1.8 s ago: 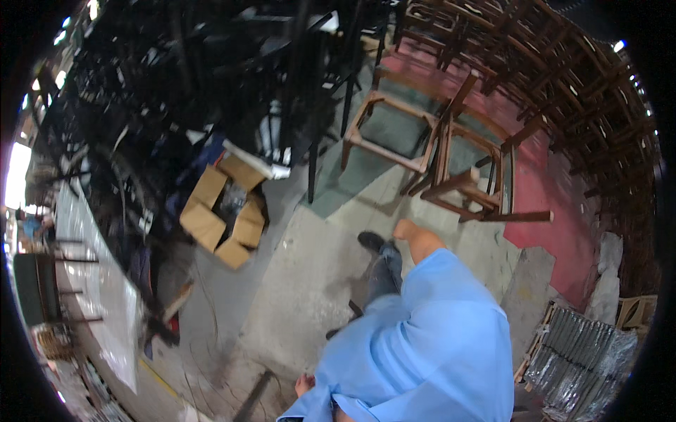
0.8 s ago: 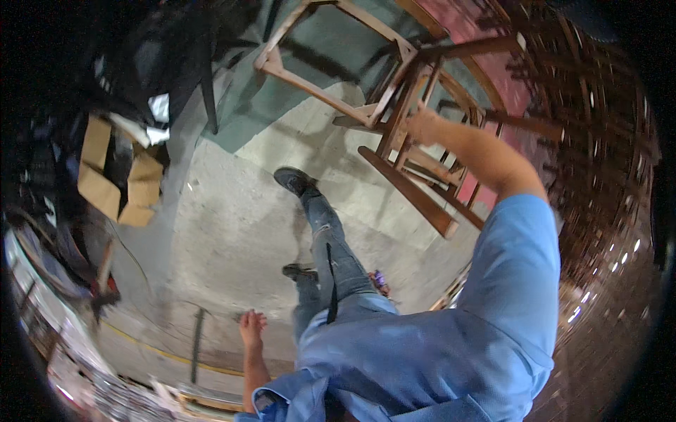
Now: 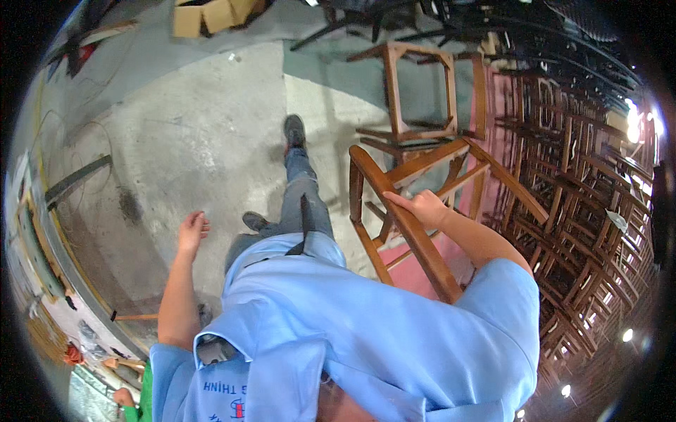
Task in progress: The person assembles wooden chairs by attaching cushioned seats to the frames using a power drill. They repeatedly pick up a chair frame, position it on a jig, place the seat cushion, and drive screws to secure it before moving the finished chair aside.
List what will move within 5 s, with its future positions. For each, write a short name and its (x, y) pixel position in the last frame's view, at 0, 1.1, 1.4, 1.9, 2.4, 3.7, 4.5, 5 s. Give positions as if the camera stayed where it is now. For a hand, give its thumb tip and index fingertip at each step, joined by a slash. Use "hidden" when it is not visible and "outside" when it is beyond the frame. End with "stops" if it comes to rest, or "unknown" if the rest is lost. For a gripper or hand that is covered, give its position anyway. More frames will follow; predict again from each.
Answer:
brown wooden chair frame: (433, 200) hidden hidden hidden (41, 257) (56, 238) (60, 224) (58, 228)
left hand: (201, 215)/(204, 213) (77, 259)/(85, 244) (66, 342)/(73, 342) (56, 339)/(60, 337) (59, 331)/(65, 329) (60, 310)/(73, 305) (54, 295)/(61, 281) (52, 293)/(62, 280)

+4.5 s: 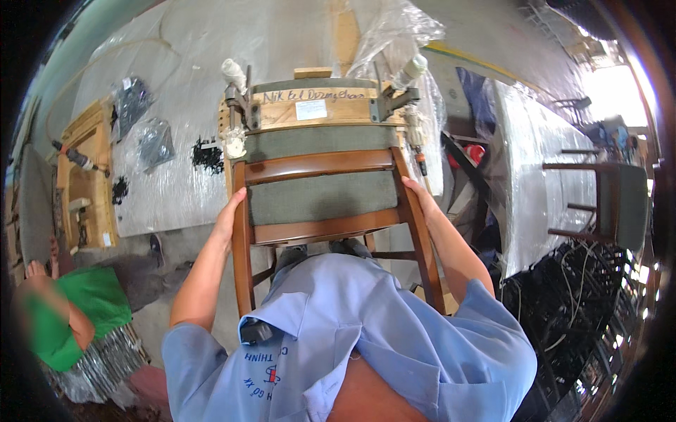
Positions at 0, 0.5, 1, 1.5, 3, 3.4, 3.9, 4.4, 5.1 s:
brown wooden chair frame: (327, 226) (324, 223) (326, 225) (326, 225) (332, 225) (345, 224) (341, 228) (338, 229) (331, 226)
toggle clamp with white-wrapped handle: (401, 98) (401, 98) (401, 98) (401, 98) (401, 98) (401, 98) (401, 98) (370, 99) (391, 106)
left hand: (243, 188)/(254, 191) (248, 184)/(255, 196) (248, 194)/(255, 199) (247, 187)/(260, 194) (243, 192)/(245, 198) (345, 158)/(339, 157) (366, 110)/(359, 104) (388, 44)/(372, 48) (352, 26)/(339, 16)
right hand: (405, 177)/(394, 182) (332, 152)/(337, 141) (279, 154)/(292, 124) (250, 89)/(263, 75) (377, 166)/(382, 174) (387, 182)/(386, 192) (386, 189)/(396, 196) (384, 186)/(392, 194) (390, 184)/(398, 190)

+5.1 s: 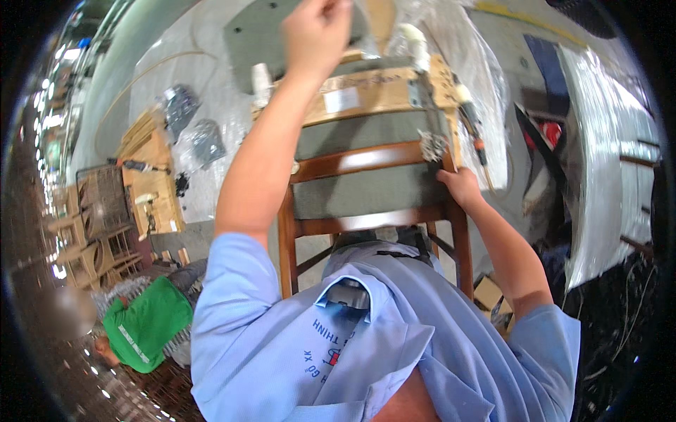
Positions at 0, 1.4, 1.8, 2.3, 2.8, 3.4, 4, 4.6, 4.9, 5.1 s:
pneumatic screwdriver with long bit: (468, 111) (477, 125) (482, 136) (511, 157) (449, 335) (450, 385) (422, 364) (432, 341) (429, 298) (425, 283)
handful of small black screws: hidden (265, 167) (259, 180) (257, 178) (239, 171) (373, 249) (370, 248) (360, 236) (342, 206) (334, 207)
left hand: (341, 8)/outside (267, 170)/(266, 172) (253, 179)/(257, 178) (250, 175)/(257, 169) (231, 166)/(233, 160) (384, 241)/(390, 234) (373, 240)/(377, 245) (371, 228)/(367, 234) (354, 201)/(347, 209) (346, 201)/(335, 211)
right hand: (440, 175)/(452, 180) (474, 125)/(487, 113) (479, 116)/(484, 116) (527, 156)/(519, 157) (470, 336)/(474, 290) (431, 386)/(439, 362) (418, 354)/(424, 337) (429, 332)/(424, 319) (421, 301)/(421, 287) (418, 294)/(420, 277)

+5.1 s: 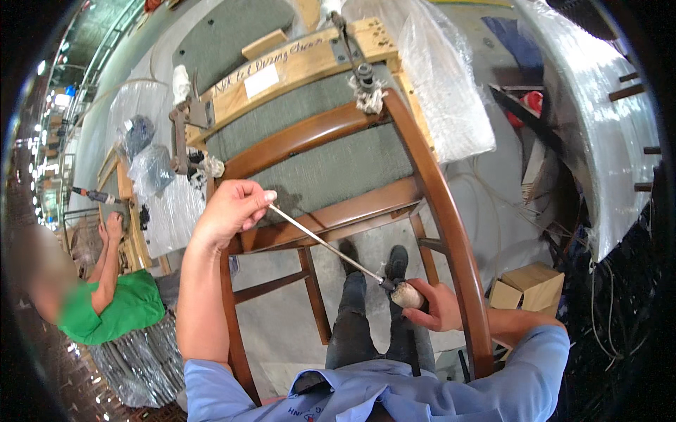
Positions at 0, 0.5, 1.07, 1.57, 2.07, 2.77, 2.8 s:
pneumatic screwdriver with long bit: (408, 296) (400, 309) (411, 307) (412, 294) (422, 288) (428, 292) (428, 292)
handful of small black screws: (260, 203) (268, 212) (285, 216) (295, 207) (296, 210) stops
left hand: (274, 192)/(263, 208) (279, 201)/(274, 211) (291, 192)/(291, 214) (295, 198)/(304, 195) (298, 196)/(305, 196) (300, 201)/(299, 202) (300, 202)/(299, 202)
right hand: (406, 315)/(406, 291) (402, 322)/(394, 309) (409, 318)/(402, 311) (413, 307)/(404, 299) (427, 295)/(410, 293) (435, 303)/(413, 301) (435, 303)/(413, 301)

